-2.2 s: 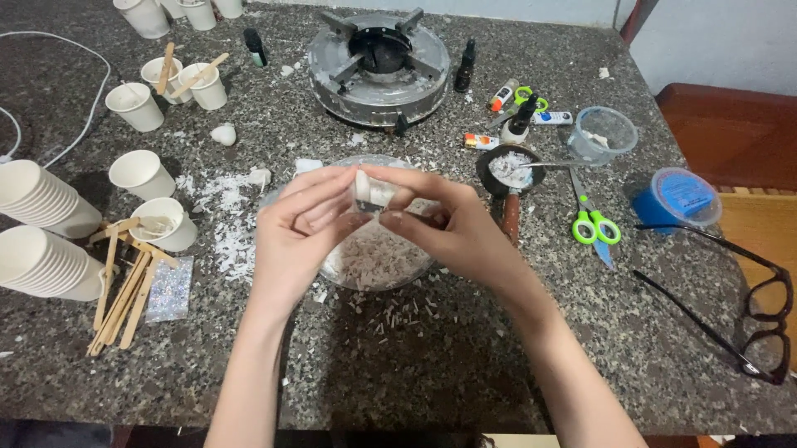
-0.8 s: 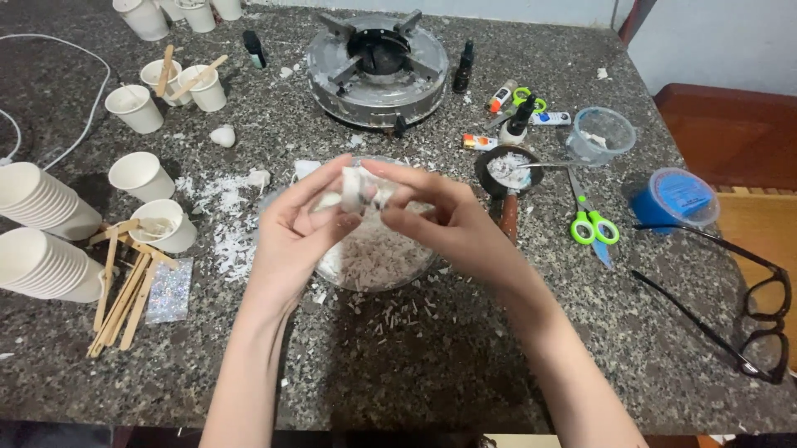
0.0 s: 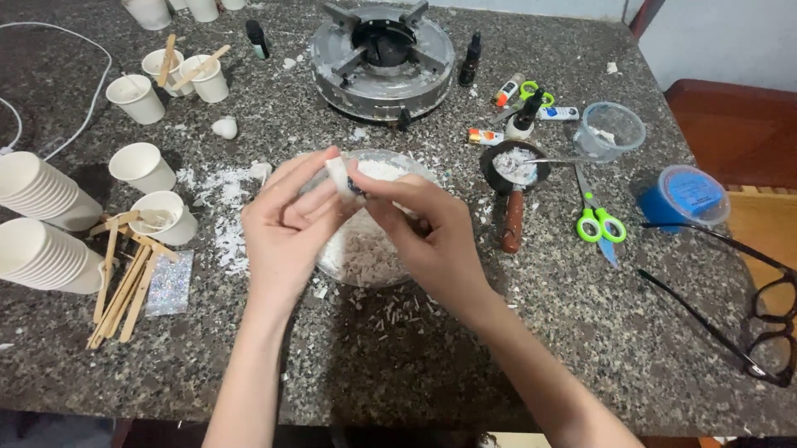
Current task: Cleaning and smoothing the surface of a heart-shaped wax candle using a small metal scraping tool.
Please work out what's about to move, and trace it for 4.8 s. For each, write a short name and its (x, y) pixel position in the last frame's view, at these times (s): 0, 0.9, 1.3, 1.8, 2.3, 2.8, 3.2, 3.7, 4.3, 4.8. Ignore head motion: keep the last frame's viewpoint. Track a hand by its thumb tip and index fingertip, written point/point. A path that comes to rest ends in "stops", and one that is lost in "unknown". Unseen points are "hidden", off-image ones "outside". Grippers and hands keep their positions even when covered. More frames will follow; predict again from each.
white heart-shaped wax candle: (340, 177) (354, 179) (354, 185) (353, 179) (356, 191) (354, 183) (353, 192) (358, 198) stops
small metal scraping tool: (376, 203) (393, 206) (394, 207) (393, 211) (403, 204) (393, 214) (391, 218) (398, 206) (404, 194) (404, 193)
left hand: (343, 198)/(322, 148) (339, 192)/(339, 148) (349, 194)/(348, 155) (343, 189)/(341, 155) (352, 200)/(353, 164) (346, 199)/(353, 164) (348, 202)/(355, 169) (355, 207)/(356, 170) (355, 207)/(360, 174) (353, 207)/(352, 173)
right hand: (369, 200)/(353, 171) (379, 208)/(364, 154) (383, 213)/(361, 160) (378, 210)/(364, 153) (386, 206)/(367, 163) (384, 215)/(365, 168) (384, 225)/(361, 171) (390, 211)/(369, 177) (397, 194)/(376, 176) (401, 192)/(378, 162)

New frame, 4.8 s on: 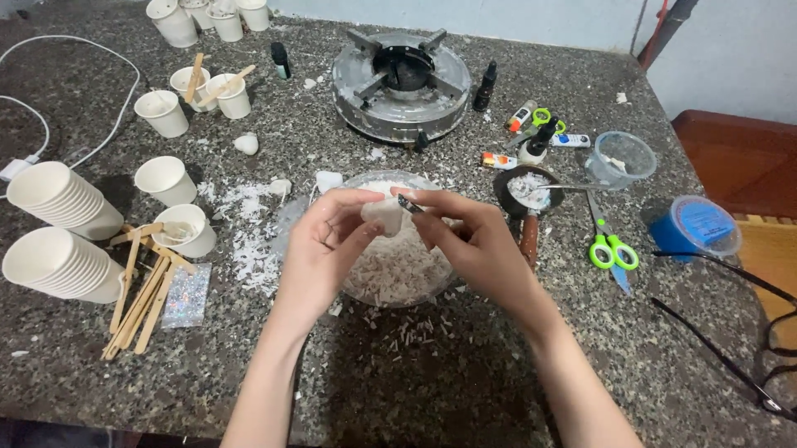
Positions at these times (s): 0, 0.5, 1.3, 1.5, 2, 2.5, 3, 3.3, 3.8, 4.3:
white heart-shaped wax candle: (382, 215) (382, 219) (381, 218) (386, 215) (372, 188) (375, 189) (376, 192) (380, 196) (240, 133) (230, 141)
small metal scraping tool: (426, 215) (426, 219) (423, 231) (416, 229) (430, 202) (413, 224) (419, 233) (424, 219) (447, 195) (458, 187)
left hand: (375, 227)/(376, 195) (376, 225)/(383, 196) (372, 221)/(380, 192) (368, 222)/(376, 191) (362, 211)/(355, 177) (353, 204)/(354, 186) (353, 206)/(358, 190) (351, 210)/(359, 191) (233, 146)/(239, 123) (209, 106)/(203, 112)
right hand: (422, 214)/(401, 185) (418, 222)/(398, 195) (411, 235)/(391, 201) (412, 237)/(392, 196) (426, 204)/(404, 174) (403, 225)/(384, 191) (408, 222)/(388, 207) (407, 218)/(391, 205) (438, 193)/(422, 170) (449, 190)/(435, 167)

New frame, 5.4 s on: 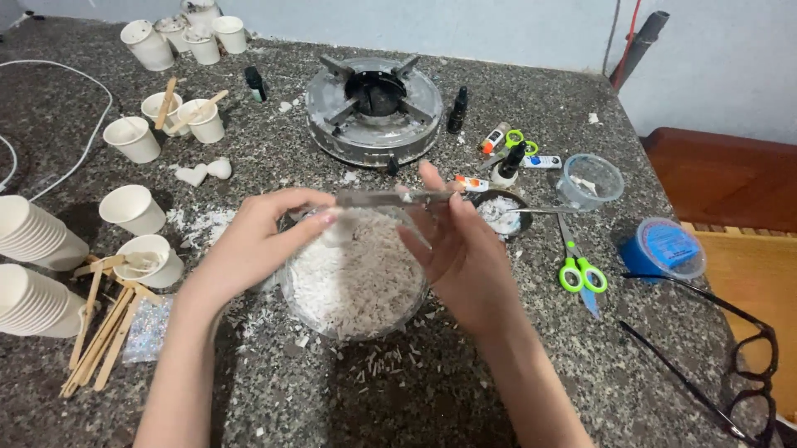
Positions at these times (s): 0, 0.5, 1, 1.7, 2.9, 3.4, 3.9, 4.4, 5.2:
small metal scraping tool: (408, 198) (418, 219) (390, 244) (389, 243) (394, 234) (387, 246) (381, 244) (385, 241) (378, 237)
chunky white molded wax piece: hidden (342, 204) (354, 217) (352, 216) (354, 221) (354, 212) stops
left hand: (333, 220)/(350, 217) (350, 231)/(350, 169) (334, 221)/(369, 189) (355, 232)/(369, 193) (370, 249)/(369, 193) (364, 247)/(360, 185) (367, 249)/(356, 189) (370, 248)/(357, 192) (369, 242)/(357, 186)
right hand: (455, 196)/(422, 167) (410, 223)/(396, 201) (385, 245)/(370, 204) (386, 248)/(371, 206) (396, 239)/(377, 218) (387, 251)/(374, 201) (385, 246)/(370, 207) stops

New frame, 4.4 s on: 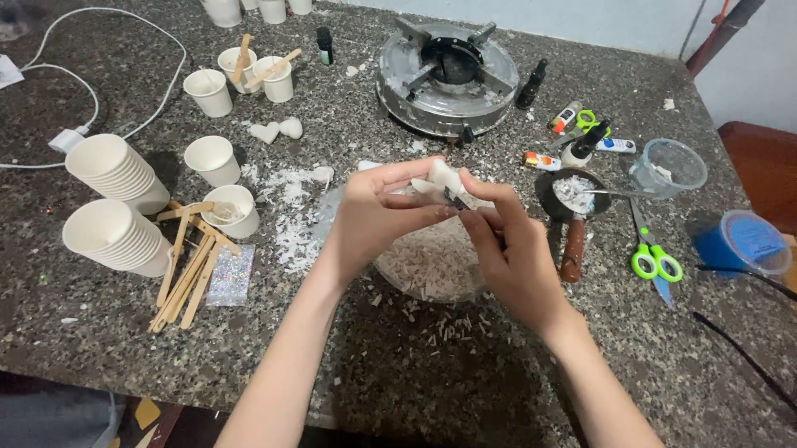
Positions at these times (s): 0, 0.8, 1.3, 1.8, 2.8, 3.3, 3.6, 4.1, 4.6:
small metal scraping tool: (470, 213) (463, 208) (463, 206) (475, 199) (463, 219) (460, 226) (461, 227) (459, 225) (460, 220)
chunky white molded wax piece: (438, 182) (434, 183) (437, 185) (439, 187) (427, 190) (434, 198) stops
left hand: (455, 218)/(441, 161) (453, 212)/(442, 154) (453, 216)/(443, 157) (454, 223)/(448, 159) (437, 204)/(450, 164) (434, 212)/(462, 180) (425, 221)/(452, 191) (430, 224)/(455, 193) (433, 233)/(455, 199)
right hand: (471, 216)/(458, 182) (470, 211)/(455, 177) (466, 208)/(455, 184) (478, 199)/(459, 185) (456, 220)/(447, 181) stops

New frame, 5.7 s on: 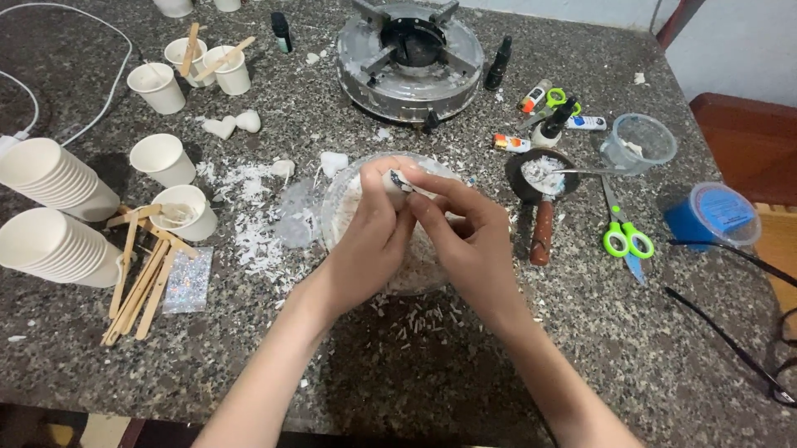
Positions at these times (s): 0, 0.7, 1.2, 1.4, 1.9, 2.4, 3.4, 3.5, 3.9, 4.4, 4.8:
small metal scraping tool: (421, 198) (447, 217) (459, 214) (457, 216) (502, 193) (513, 190) (473, 199) (466, 225) (477, 223) (465, 179) (483, 170)
chunky white molded wax piece: (396, 184) (366, 155) (344, 139) (354, 149) (398, 191) (416, 194) (397, 155) (404, 152) (393, 146) (402, 164) (393, 148)
left hand: (408, 210)/(414, 184) (382, 165)/(385, 125) (322, 131)/(342, 113) (340, 135)/(355, 121) (413, 200)/(420, 189) (430, 218)/(434, 189) (403, 159)/(401, 117) (409, 159)/(405, 119) (399, 138)/(393, 117) (392, 136)/(423, 143) (372, 123)/(398, 124)
right hand: (415, 200)/(405, 175) (438, 185)/(414, 168) (454, 178)/(426, 187) (453, 179)/(431, 192) (501, 149)/(485, 158) (518, 145)/(496, 153) (429, 209)/(435, 203) (432, 231)/(431, 218) (430, 222)/(436, 219) (462, 180)/(447, 162) (473, 173)/(464, 155)

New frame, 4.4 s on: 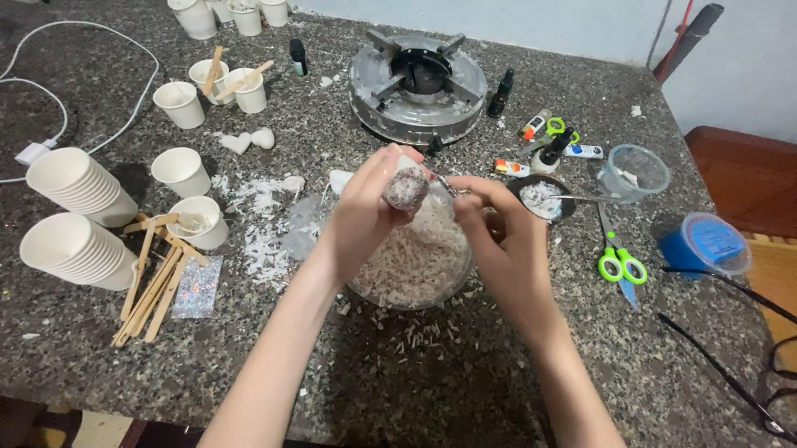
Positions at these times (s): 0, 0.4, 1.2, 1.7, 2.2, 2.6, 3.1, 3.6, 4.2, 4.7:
small metal scraping tool: (464, 199) (482, 191) (448, 222) (430, 238) (439, 234) (466, 204) (447, 233) (445, 219) (449, 211) (450, 215)
chunky white molded wax piece: (406, 183) (398, 168) (400, 188) (400, 189) (414, 202) (419, 208) (415, 205) (414, 208) (392, 184) (388, 195)
left hand: (398, 156)/(426, 163) (379, 144)/(404, 146) (389, 145)/(422, 158) (362, 144)/(416, 170) (389, 160)/(430, 183) (389, 168)/(427, 188) (387, 167)/(422, 185) (388, 171)/(418, 184) (358, 156)/(397, 162) (377, 150)/(410, 180)
right hand: (462, 200)/(448, 182) (472, 194)/(464, 176) (441, 216)/(428, 199) (415, 232)/(400, 216) (428, 220)/(416, 222) (457, 202)/(447, 195) (432, 215)/(420, 217) (435, 214)/(426, 203) (442, 204)/(435, 188) (438, 210)/(432, 208)

